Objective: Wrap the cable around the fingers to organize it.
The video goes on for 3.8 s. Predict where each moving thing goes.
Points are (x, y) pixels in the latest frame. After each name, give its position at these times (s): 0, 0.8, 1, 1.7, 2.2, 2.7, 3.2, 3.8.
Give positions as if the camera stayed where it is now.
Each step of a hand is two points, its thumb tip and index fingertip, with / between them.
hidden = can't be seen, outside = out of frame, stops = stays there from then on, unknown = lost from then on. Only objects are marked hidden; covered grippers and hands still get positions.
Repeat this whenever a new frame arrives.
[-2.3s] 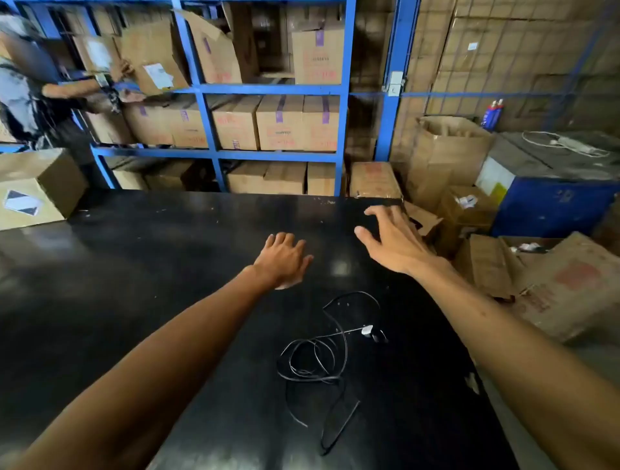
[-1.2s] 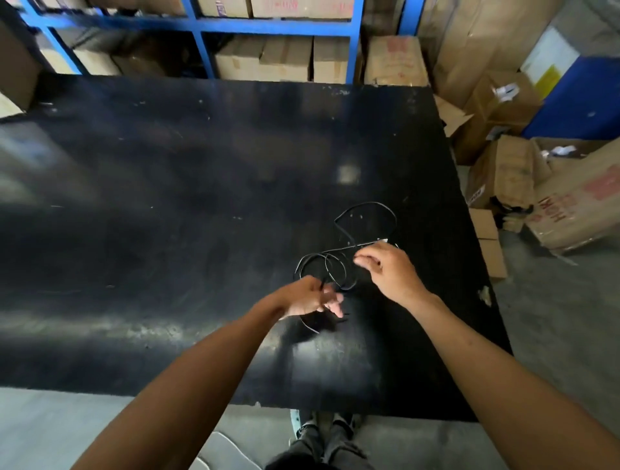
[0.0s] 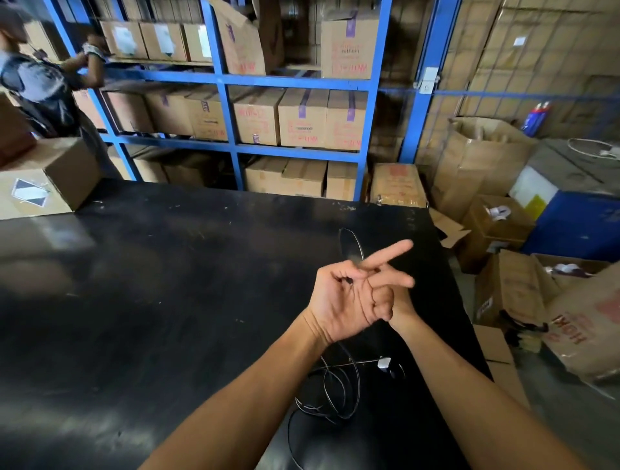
thin black cable: (341, 383) (368, 342) (403, 315) (379, 337) (426, 291) (337, 206) (310, 237) (345, 225)
left hand: (372, 278)/(407, 257) (286, 241)/(310, 203) (319, 273)/(360, 246) (277, 191)/(295, 154) (319, 259)/(355, 238) (301, 160)/(339, 109) (244, 172)/(261, 142) (303, 260)/(336, 243)
right hand: (363, 273)/(346, 271) (410, 235)/(400, 248) (393, 186)/(383, 196) (347, 265)/(337, 276) (373, 186)/(371, 183) (319, 256)/(316, 268) (352, 282)/(344, 284) (371, 190)/(370, 188)

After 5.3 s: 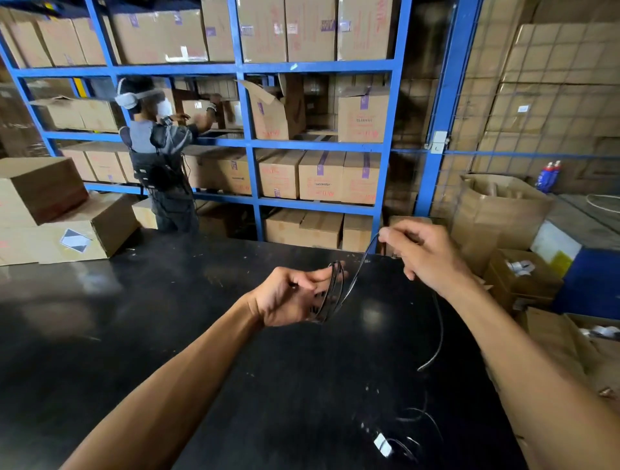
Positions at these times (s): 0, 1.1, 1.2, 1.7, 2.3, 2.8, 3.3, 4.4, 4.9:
thin black cable: (337, 291) (311, 264) (314, 276) (360, 297) (309, 253) (360, 308) (348, 243) (345, 267) (302, 235)
left hand: (317, 290)/(349, 273) (296, 256)/(318, 238) (300, 270)/(324, 255) (334, 295)/(379, 279) (298, 244)/(315, 225) (342, 309)/(377, 299) (330, 239)/(367, 214) (324, 264)/(365, 249) (287, 228)/(306, 209)
right hand: (384, 230)/(379, 239) (382, 284)/(381, 294) (389, 262)/(386, 269) (370, 228)/(370, 236) (353, 289)/(352, 307) (374, 209)/(371, 223) (348, 287)/(343, 304) (356, 250)/(347, 248) (342, 304)/(331, 318)

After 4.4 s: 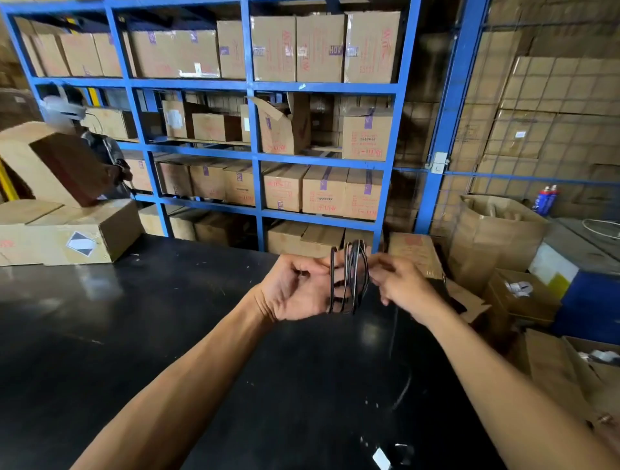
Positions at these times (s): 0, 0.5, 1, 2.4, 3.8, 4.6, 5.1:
thin black cable: (354, 277) (313, 245) (356, 315) (348, 300) (358, 308) (376, 297) (364, 309)
left hand: (335, 273)/(374, 261) (300, 238)/(318, 221) (342, 310)/(374, 303) (345, 287)/(368, 292) (352, 295)/(344, 321) (357, 274)/(372, 281) (354, 271)/(355, 298)
right hand: (364, 262)/(356, 259) (349, 312)/(338, 326) (368, 241)/(371, 249) (349, 288)/(365, 268) (364, 321)/(350, 258) (397, 283)/(393, 268) (384, 271)/(365, 280)

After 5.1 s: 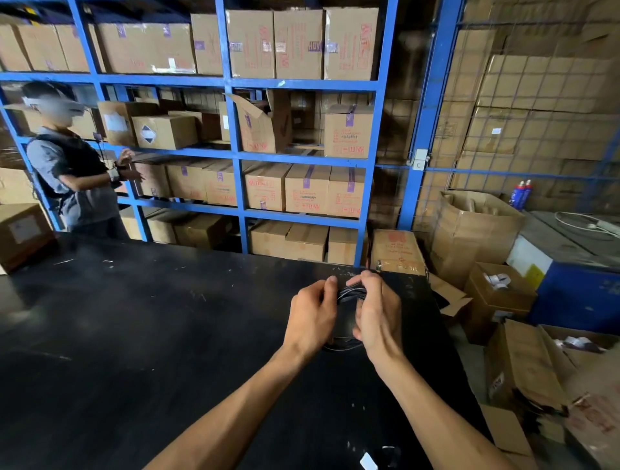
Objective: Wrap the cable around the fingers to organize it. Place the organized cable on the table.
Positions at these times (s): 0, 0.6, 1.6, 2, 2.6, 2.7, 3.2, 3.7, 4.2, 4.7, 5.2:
thin black cable: (346, 316) (350, 328) (345, 370) (357, 389) (339, 429) (338, 431) (341, 432) (348, 423) (379, 416) (383, 414) (388, 395)
white square cable clip: (368, 462) (368, 462) (368, 462) (368, 462) (368, 462) (371, 460) (371, 440) (373, 419) (388, 394) (393, 382) (399, 371)
left hand: (334, 276)/(336, 305) (353, 293)/(363, 292) (332, 348)/(332, 358) (349, 367)/(349, 361) (328, 410)/(333, 406) (327, 413)/(331, 408) (331, 413)/(335, 409) (339, 401)/(344, 398) (371, 386)/(374, 384) (380, 384)/(382, 382) (382, 373)/(387, 369)
right hand: (364, 276)/(346, 285) (373, 287)/(360, 280) (354, 338)/(347, 335) (364, 360)/(361, 354) (388, 452)/(380, 442) (383, 463)/(377, 453) (371, 440)/(377, 446) (381, 415)/(371, 406) (388, 396)/(391, 384) (396, 397)/(402, 393) (404, 378)/(401, 367)

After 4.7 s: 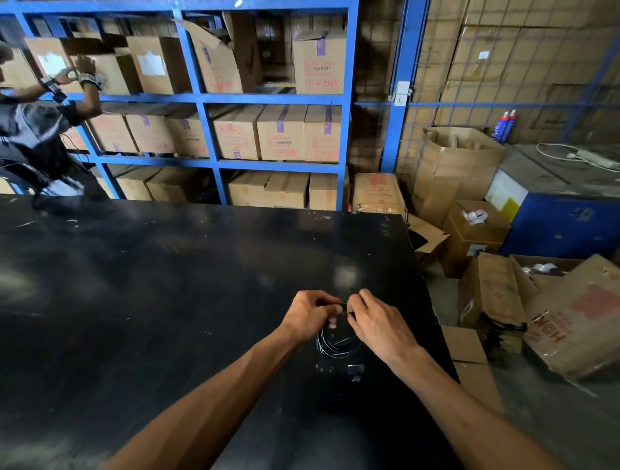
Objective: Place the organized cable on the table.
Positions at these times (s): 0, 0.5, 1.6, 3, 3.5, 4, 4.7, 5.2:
thin black cable: (338, 335) (342, 318) (336, 322) (336, 318) (327, 307) (345, 317) (344, 338) (326, 355)
white square cable clip: (344, 306) (349, 295) (346, 300) (353, 300) (335, 313) (335, 342) (343, 364) (325, 377)
left hand: (336, 309)/(338, 308) (336, 299)/(341, 295) (336, 311)/(342, 302) (328, 300)/(333, 301) (316, 293)/(322, 303) (334, 302)/(335, 297) (332, 320)/(338, 304) (314, 335)/(319, 328)
right hand: (350, 320)/(355, 315) (358, 302)/(355, 292) (349, 305)/(345, 286) (359, 301)/(359, 292) (342, 313)/(342, 302) (357, 302)/(343, 307) (349, 320)/(346, 307) (357, 359)/(361, 348)

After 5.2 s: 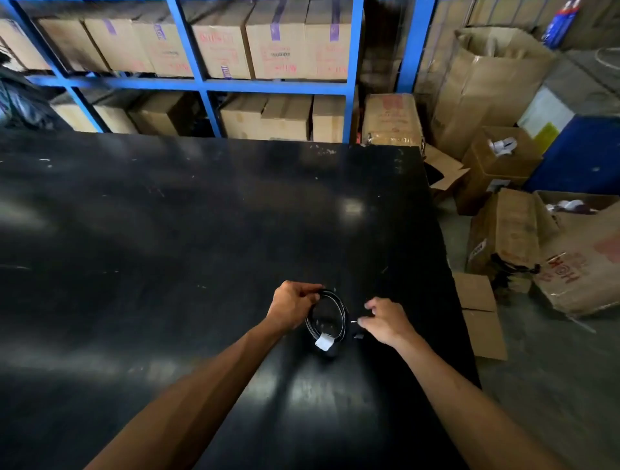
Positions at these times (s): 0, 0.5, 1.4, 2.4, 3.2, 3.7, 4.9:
thin black cable: (326, 317) (333, 342) (331, 347) (353, 318) (347, 307) (350, 295) (344, 305)
white square cable clip: (325, 342) (326, 364) (325, 371) (363, 343) (335, 328) (333, 309) (366, 308)
small black cable clip: (357, 329) (356, 327) (353, 321) (360, 293) (362, 281) (379, 283) hidden
left hand: (313, 297)/(319, 288) (324, 321)/(333, 316) (322, 327)/(329, 320) (348, 302)/(351, 297) (350, 302)/(347, 285) (344, 269)/(352, 289) (314, 316)/(321, 307)
right hand: (360, 320)/(365, 306) (362, 338)/(359, 329) (368, 315)/(359, 309) (369, 306)/(371, 300) (368, 283)/(363, 280) (383, 281)/(372, 278) (362, 311)/(363, 301)

